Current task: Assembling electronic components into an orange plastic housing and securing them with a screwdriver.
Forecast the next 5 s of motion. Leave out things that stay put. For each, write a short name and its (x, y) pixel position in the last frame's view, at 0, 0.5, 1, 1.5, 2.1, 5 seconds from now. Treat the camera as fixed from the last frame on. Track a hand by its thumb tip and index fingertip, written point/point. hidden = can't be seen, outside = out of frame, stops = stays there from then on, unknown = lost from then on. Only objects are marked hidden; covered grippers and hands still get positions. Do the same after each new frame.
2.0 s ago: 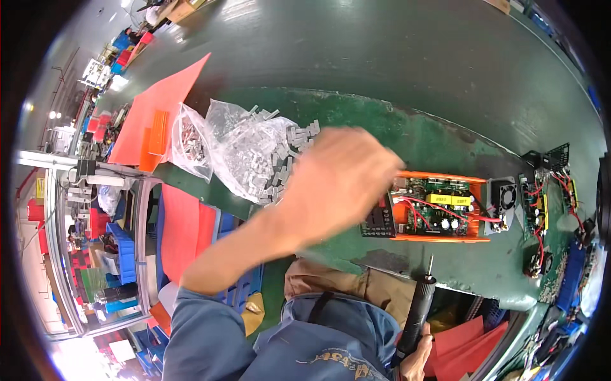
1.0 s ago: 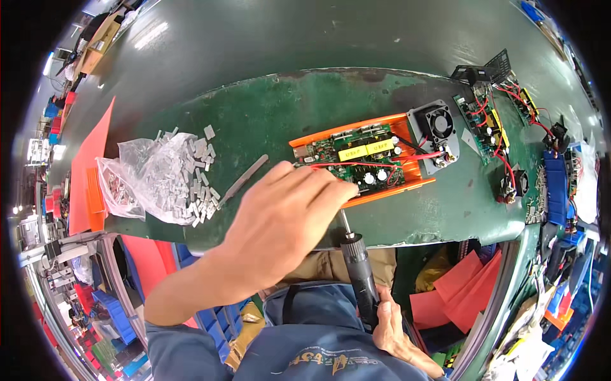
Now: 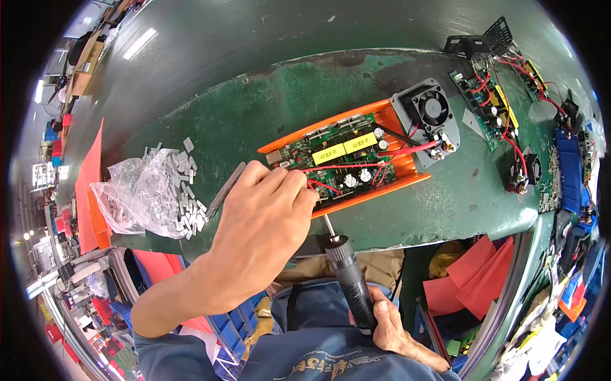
orange housing assembled with circuit board and fan: (346, 157) (344, 159) (346, 157) (372, 163) (123, 63) (123, 63)
black electric screwdriver: (350, 283) (351, 283) (349, 284) (361, 276) (383, 281) (450, 170)
left hand: (296, 214)/(295, 207) (291, 221)/(310, 206) (301, 227)/(314, 204) (341, 216)/(341, 115) (396, 31)/(388, 4) (100, 206)/(99, 212)
right hand: (377, 302)/(350, 290) (384, 303)/(347, 296) (375, 297)/(338, 285) (376, 298)/(365, 280) (390, 306)/(381, 286) (499, 296)/(521, 301)

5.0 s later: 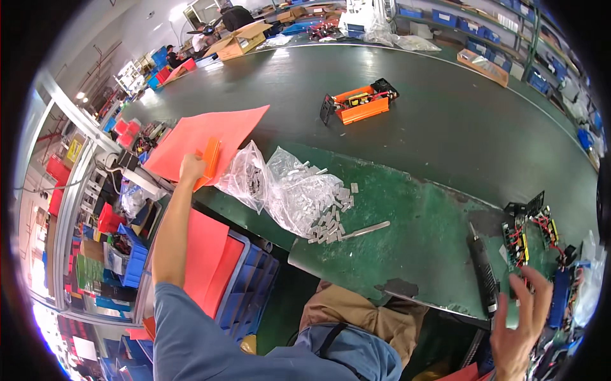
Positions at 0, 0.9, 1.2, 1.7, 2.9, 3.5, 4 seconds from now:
ribbed orange housing shell: (206, 162) (409, 260) (417, 269) (450, 259) (443, 259) (430, 257) (423, 251)
black-handled cutting pliers: (524, 373) (524, 373) (524, 373) (524, 373) (498, 335) (443, 269) (436, 268)
left hand: (205, 161)/(197, 163) (368, 272)/(385, 242) (373, 262)/(373, 234) (411, 254)/(419, 223) (441, 264)/(432, 238) (445, 235)/(426, 230) (445, 229)/(428, 228)
right hand: (506, 297)/(514, 276) (430, 274)/(418, 258) (409, 281)/(396, 274) outside/(529, 380) (490, 350)/(508, 334) (427, 286)/(439, 267) (424, 283)/(434, 265)

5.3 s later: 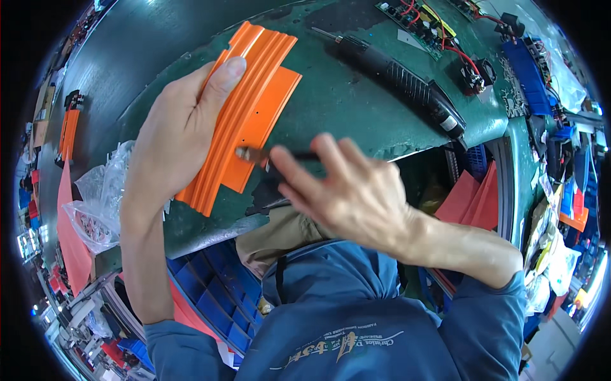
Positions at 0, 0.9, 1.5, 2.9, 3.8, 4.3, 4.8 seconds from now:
ribbed orange housing shell: (243, 114) (216, 53) (225, 48) (327, 122) (316, 120) (266, 116) (277, 128)
black-handled cutting pliers: (267, 158) (434, 121) (477, 73) (528, 97) (452, 160) (325, 148) (301, 136)
thin translucent strip: hidden hidden hidden outside (157, 41) stops
left hand: (234, 60)/(234, 86) (201, 107)/(176, 79) (217, 95)/(217, 82) outside (260, 114)/(249, 92) (258, 127)/(251, 43) (261, 118)/(250, 41)
right hand: (295, 184)/(278, 153) (447, 150)/(407, 125) (496, 92)/(420, 64) (530, 126)/(474, 78) (449, 195)/(433, 148) (338, 175)/(332, 139) (322, 173)/(297, 145)

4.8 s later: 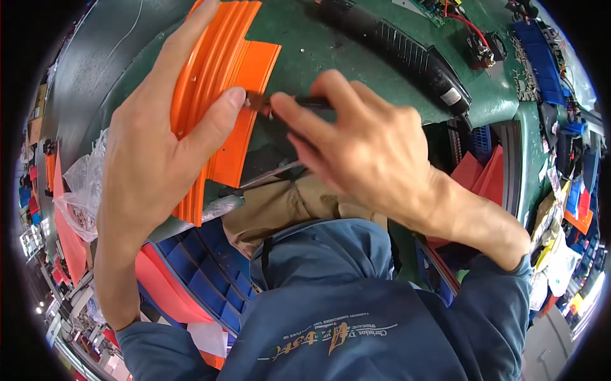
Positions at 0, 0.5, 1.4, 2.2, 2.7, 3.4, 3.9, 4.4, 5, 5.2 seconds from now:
ribbed orange housing shell: (221, 95) (220, 94) (226, 95) (221, 86) (225, 72) (191, 95) (176, 117) (165, 59) (211, 26) (234, 15)
black-handled cutting pliers: (270, 105) (252, 168) (267, 120) (257, 157) (267, 138) (533, 144) (564, 167) hidden hidden hidden
green circuit board with wired fan and end panel: (434, 8) (434, 8) (434, 8) (434, 8) (434, 8) (434, 8) (434, 8) outside hidden hidden
left hand: (223, 87)/(212, 5) (224, 86)/(216, 4) (236, 73)/outside (239, 73)/outside (237, 61)/outside (151, 82)/(148, 38) (149, 93)/(198, 41) (197, 17)/(211, 15) outside unknown
right hand: (304, 147)/(273, 115) (299, 184)/(274, 151) (299, 146)/(278, 114) (291, 169)/(266, 142) (293, 152)/(274, 120) (514, 153)/(538, 141) (462, 35)/(487, 15) outside unknown

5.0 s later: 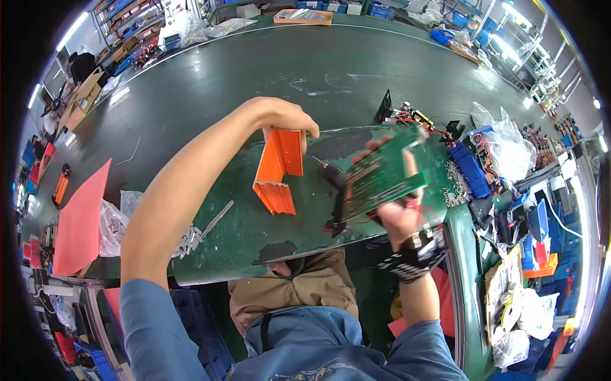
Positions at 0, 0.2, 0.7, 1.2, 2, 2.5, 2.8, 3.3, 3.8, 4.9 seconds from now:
ribbed orange housing shell: (279, 171) (290, 170) (289, 174) (292, 210) (299, 226) (300, 228) (302, 226) (287, 230) (280, 212) (289, 201)
green circuit board with wired fan and end panel: (382, 178) (388, 177) (372, 170) (376, 198) (372, 192) (364, 193) (358, 195) (295, 169) (272, 183) (291, 183)
left hand: (307, 146)/(293, 151) (296, 116)/(300, 113) (290, 202)/(285, 137) (297, 256)/(293, 169) (313, 272)/(301, 183) (314, 274)/(299, 186) (314, 271)/(300, 183) (291, 218)/(284, 174) (237, 188)/(270, 173) (255, 173)/(287, 167)
right hand: (407, 187)/(381, 137) (384, 206)/(392, 136) (372, 206)/(379, 131) (381, 251)/(369, 149) (382, 266)/(366, 147) (367, 258)/(365, 146) (350, 268)/(361, 146) (284, 207)/(307, 113) (261, 149)/(274, 144) (276, 139)/(286, 148)

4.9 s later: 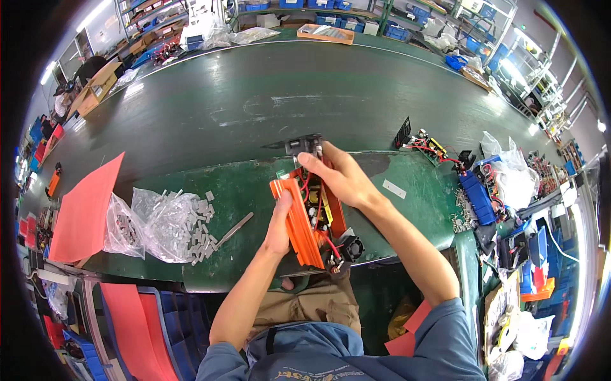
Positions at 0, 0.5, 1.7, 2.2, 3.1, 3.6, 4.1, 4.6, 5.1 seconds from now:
ribbed orange housing shell: (307, 219) (299, 218) (315, 226) (315, 238) (307, 225) (315, 232) (314, 229) (318, 237) (323, 241)
green circuit board with wired fan and end panel: (313, 202) (300, 211) (310, 224) (311, 231) (305, 225) (310, 230) (309, 230) (312, 240) (319, 245)
left hand: (278, 189)/(307, 185) (280, 195)/(270, 190) (275, 253)/(271, 247) (281, 258)/(274, 249) (269, 261)/(273, 250) (275, 264)/(272, 249) (279, 263)/(274, 253) (283, 271)/(275, 256) (279, 262)/(275, 255)
right hand: (302, 158)/(308, 167) (322, 187)/(324, 178) (311, 199)/(309, 193) (270, 211)/(273, 210) (318, 212)/(307, 202) (387, 192)/(383, 183) (364, 232)/(385, 218) (377, 234)/(387, 223) (394, 238)/(417, 223)

